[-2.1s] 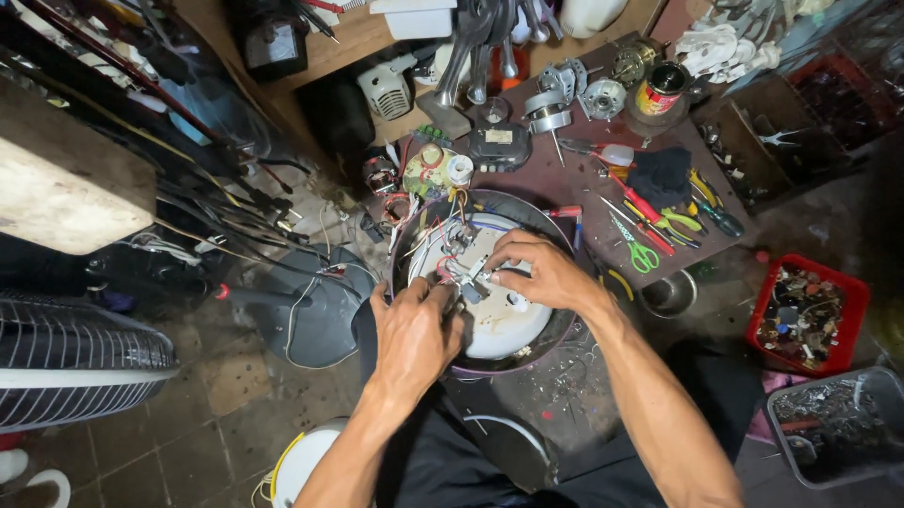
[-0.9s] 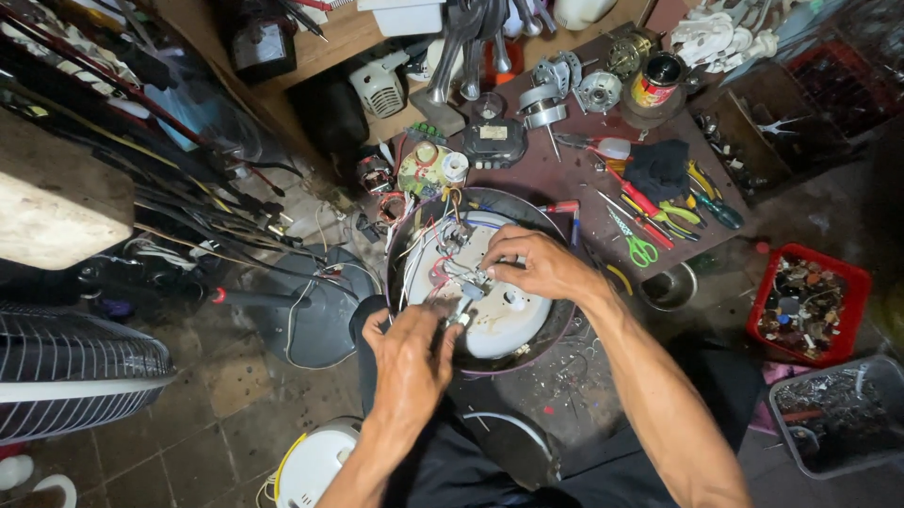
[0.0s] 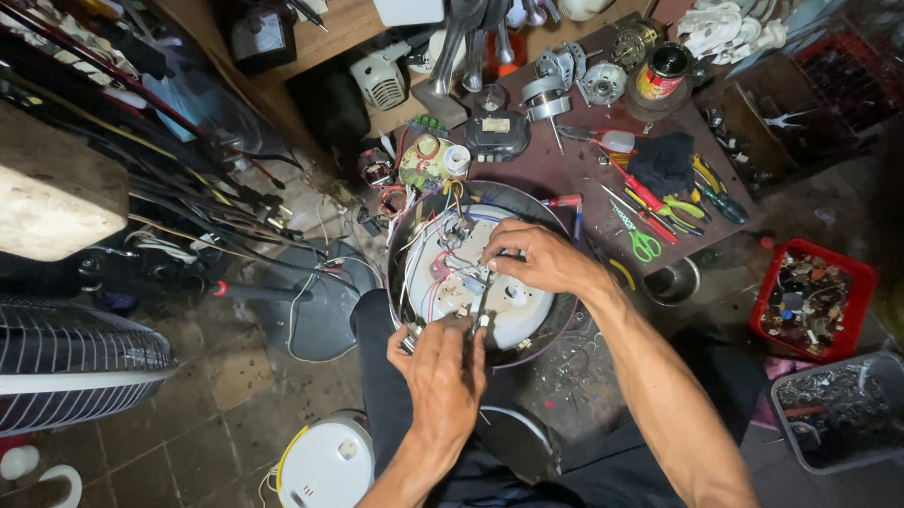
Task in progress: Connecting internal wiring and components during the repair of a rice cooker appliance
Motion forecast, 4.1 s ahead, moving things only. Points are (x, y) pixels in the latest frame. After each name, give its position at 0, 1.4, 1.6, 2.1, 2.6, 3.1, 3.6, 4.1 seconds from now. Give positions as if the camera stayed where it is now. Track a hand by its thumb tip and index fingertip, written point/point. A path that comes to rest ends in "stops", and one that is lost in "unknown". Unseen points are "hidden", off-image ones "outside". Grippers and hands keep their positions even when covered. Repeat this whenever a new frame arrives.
metal switch lever with white tip: (486, 296) (486, 295) (488, 295) (486, 294) (484, 296) (476, 290) (469, 286) (465, 285)
left hand: (479, 338)/(473, 325) (495, 342)/(489, 323) (498, 341)/(490, 321) (497, 340)/(490, 323) (498, 345)/(488, 326) (474, 343)/(468, 311) (461, 316)/(446, 313) (455, 315)/(442, 306)

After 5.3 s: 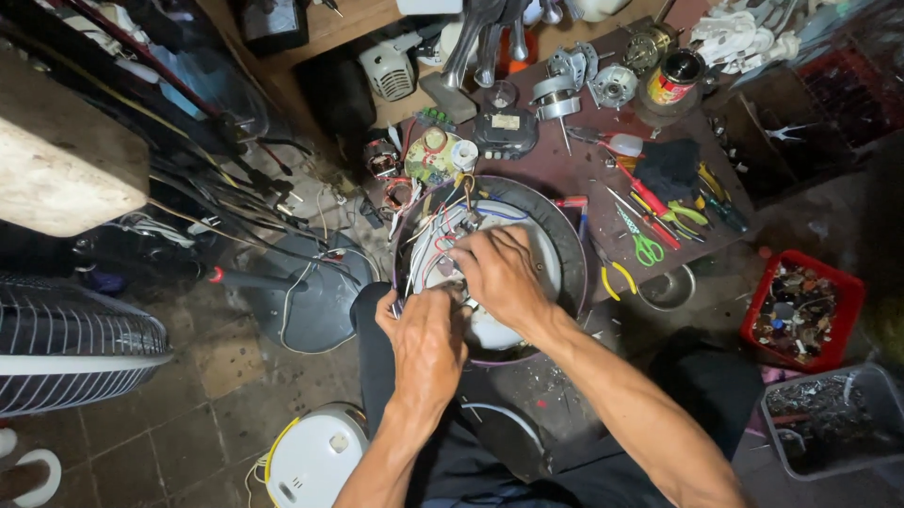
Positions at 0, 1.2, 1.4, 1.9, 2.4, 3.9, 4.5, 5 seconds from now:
small black wired component: hidden (478, 249) (478, 248) hidden hidden hidden (495, 264) (496, 261)
left hand: (467, 313)/(456, 304) (446, 316)/(452, 318) (448, 327)/(455, 321) (458, 333)/(458, 319) (463, 324)/(460, 318) (473, 323)/(458, 303) (467, 315)/(460, 306) (478, 316)/(455, 299)
right hand: (452, 254)/(458, 247) (485, 258)/(479, 239) (488, 260)/(477, 262) (492, 279)/(467, 289) (499, 295)/(471, 293) (475, 317)/(465, 297) (476, 290)/(485, 284) (474, 287)/(484, 283)

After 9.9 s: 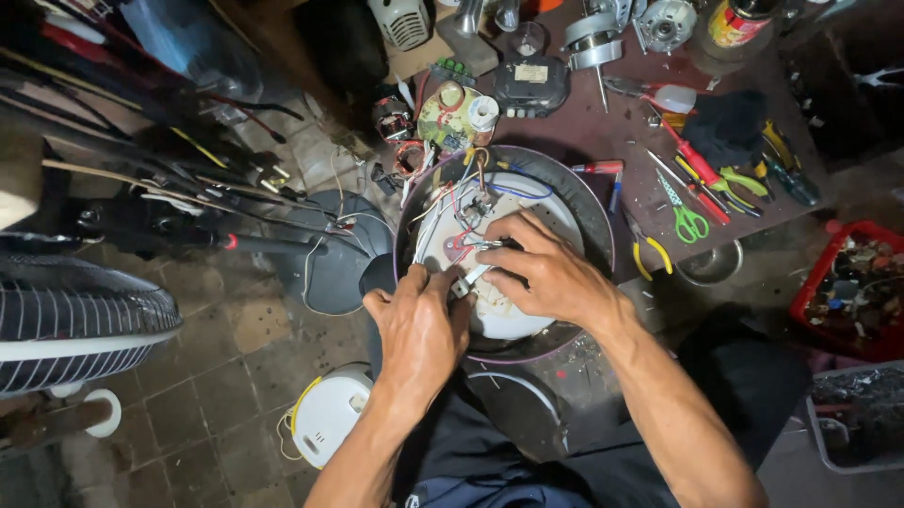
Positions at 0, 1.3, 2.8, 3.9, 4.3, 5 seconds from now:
metal switch lever with white tip: (468, 281) (448, 297) (447, 304) (440, 303) stops
small black wired component: (508, 244) (496, 244) (491, 263) stops
left hand: (473, 302)/(457, 278) (408, 312)/(405, 285) (436, 335)/(429, 316) (421, 331)/(421, 315) (425, 326)/(424, 305) (428, 330)/(423, 319)
right hand: (488, 274)/(482, 262) (475, 281)/(471, 277) (471, 288)/(483, 292) (469, 284)/(475, 285) (470, 278)/(476, 276) (465, 280)/(465, 279)

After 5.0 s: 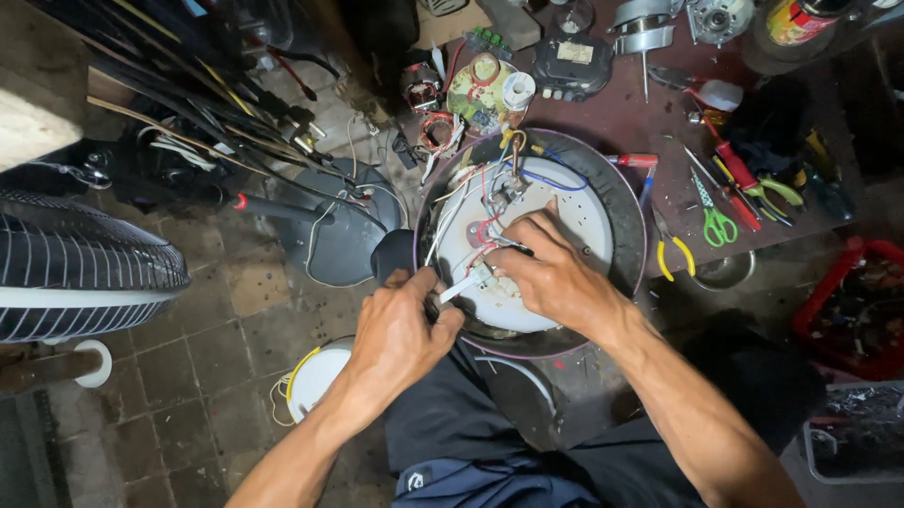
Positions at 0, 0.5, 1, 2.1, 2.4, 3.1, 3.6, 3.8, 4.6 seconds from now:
metal switch lever with white tip: (460, 286) (459, 287) (460, 282) (459, 289) (461, 287) (469, 280) (492, 269) stops
left hand: (448, 316)/(441, 304) (447, 308)/(441, 300) (446, 307)/(439, 291) (450, 309)/(442, 292) (454, 309)/(443, 290) (479, 297)/(452, 247) (493, 291)/(476, 254) (497, 290)/(476, 261) (484, 310)/(473, 277)
right hand: (494, 268)/(494, 267) (490, 271)/(495, 267) (493, 264)/(499, 267) (493, 270)/(491, 274) (492, 267)/(489, 267) (489, 263)/(481, 264) (509, 259)/(496, 254) (513, 260)/(501, 254) (543, 275)/(541, 230)

